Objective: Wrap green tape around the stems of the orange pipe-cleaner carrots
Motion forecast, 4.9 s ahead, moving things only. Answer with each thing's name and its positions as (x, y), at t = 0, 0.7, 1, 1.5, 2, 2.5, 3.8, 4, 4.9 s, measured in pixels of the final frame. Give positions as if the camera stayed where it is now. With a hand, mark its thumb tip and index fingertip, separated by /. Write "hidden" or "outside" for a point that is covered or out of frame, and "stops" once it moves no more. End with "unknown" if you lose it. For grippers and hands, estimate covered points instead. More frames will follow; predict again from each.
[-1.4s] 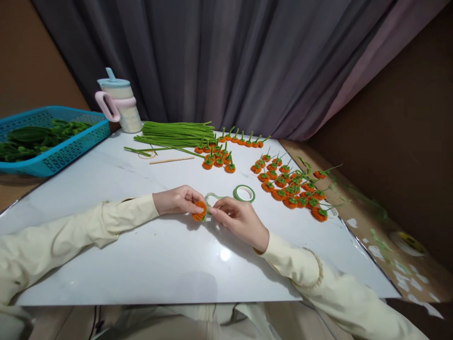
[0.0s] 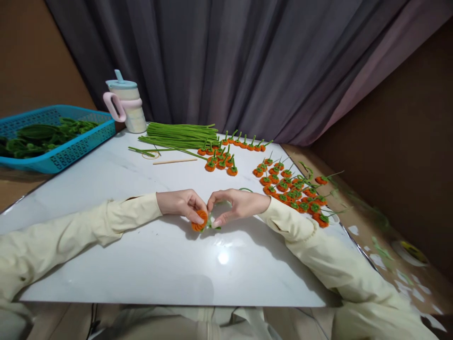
orange pipe-cleaner carrot with green stem: (200, 221) (197, 221) (197, 221) (198, 223) (200, 215) (201, 207) hidden hidden (204, 212)
left hand: (202, 225)/(206, 223) (198, 226)/(203, 223) (199, 225)/(203, 222) (199, 229)/(204, 224) (203, 217)/(205, 216) (204, 206)/(206, 208) (212, 222)/(216, 218) (211, 216)/(213, 218) (210, 215)/(209, 217)
right hand: (214, 226)/(209, 214) (204, 230)/(205, 227) (206, 230)/(206, 230) (210, 226)/(207, 234) (213, 219)/(213, 227) (213, 217)/(215, 223) (219, 219)/(225, 233) (219, 219)/(216, 228) (216, 214)/(215, 223)

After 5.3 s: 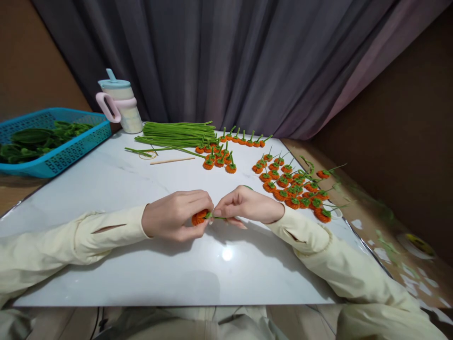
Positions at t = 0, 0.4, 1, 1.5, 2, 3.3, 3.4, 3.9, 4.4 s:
orange pipe-cleaner carrot with green stem: (201, 217) (203, 216) (203, 218) (200, 224) (199, 227) hidden hidden (198, 205) hidden
left hand: (207, 220)/(211, 220) (206, 221)/(209, 222) (210, 219)/(210, 222) (206, 223)/(205, 227) (207, 219)/(204, 228) (207, 197)/(207, 205) (202, 198)/(207, 207) (207, 202)/(203, 206) (208, 202)/(199, 212)
right hand: (213, 215)/(215, 224) (215, 215)/(219, 224) (219, 218)/(215, 227) (216, 220)/(216, 222) (215, 220)/(220, 227) (217, 202)/(219, 211) (216, 201)/(217, 209) (212, 204)/(214, 207) (213, 205)/(219, 205)

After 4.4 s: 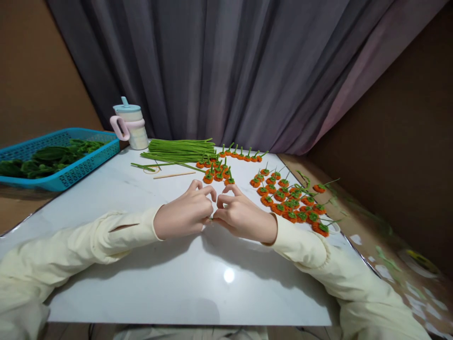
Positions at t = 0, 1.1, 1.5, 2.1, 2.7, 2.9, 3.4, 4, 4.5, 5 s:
left hand: (206, 216)/(198, 225) (208, 212)/(206, 218) (205, 222)/(199, 226) (206, 211)/(204, 220) (201, 208)/(202, 217) (198, 210)/(197, 219) (207, 215)/(200, 221) (208, 192)/(199, 202) (206, 188)/(202, 199) (208, 190)/(203, 204)
right hand: (211, 218)/(218, 219) (214, 217)/(219, 221) (213, 225)/(215, 226) (215, 222)/(220, 231) (215, 217)/(217, 224) (215, 216)/(218, 222) (216, 223)/(218, 223) (211, 208)/(211, 179) (212, 198)/(214, 199) (218, 210)/(219, 213)

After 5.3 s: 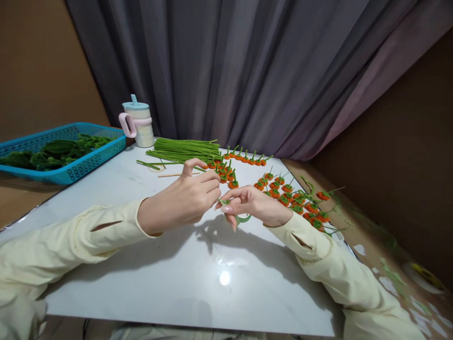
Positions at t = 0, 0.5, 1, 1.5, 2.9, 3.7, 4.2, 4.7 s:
left hand: (216, 192)/(209, 202) (219, 198)/(211, 206) (220, 212)/(218, 223) (203, 196)/(205, 206) (216, 202)/(209, 212) (212, 209)/(207, 217) (207, 214)/(203, 219) (204, 210)/(200, 220)
right hand: (222, 210)/(220, 210) (224, 203)/(224, 215) (222, 216)/(221, 223) (220, 199)/(225, 211) (227, 204)/(227, 208) (215, 219)/(216, 224) stops

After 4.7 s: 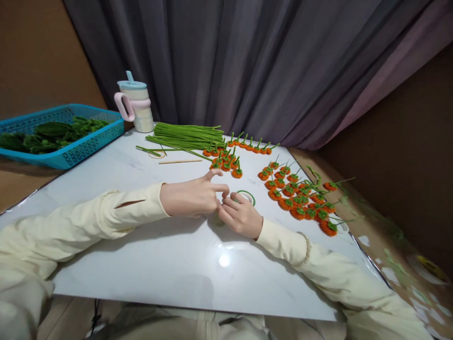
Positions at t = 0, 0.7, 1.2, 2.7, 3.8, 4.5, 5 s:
left hand: (207, 198)/(203, 208) (215, 199)/(203, 210) (220, 190)/(213, 197) (228, 180)/(225, 183) (227, 178)/(221, 188) (231, 186)/(222, 189) (228, 179)/(225, 188)
right hand: (220, 208)/(220, 213) (220, 207)/(219, 210) (225, 199)/(225, 204) (232, 186)/(234, 191) (231, 188)/(234, 193) (234, 192)/(231, 193) (235, 191)/(233, 191)

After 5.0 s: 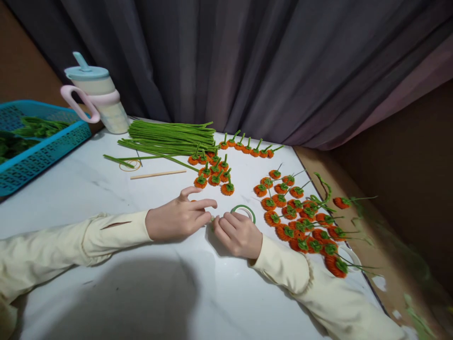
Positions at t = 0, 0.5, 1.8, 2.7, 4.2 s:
left hand: (206, 213)/(203, 222) (214, 222)/(204, 225) (209, 221)/(199, 233) (207, 218)/(199, 228) (213, 230)/(195, 240)

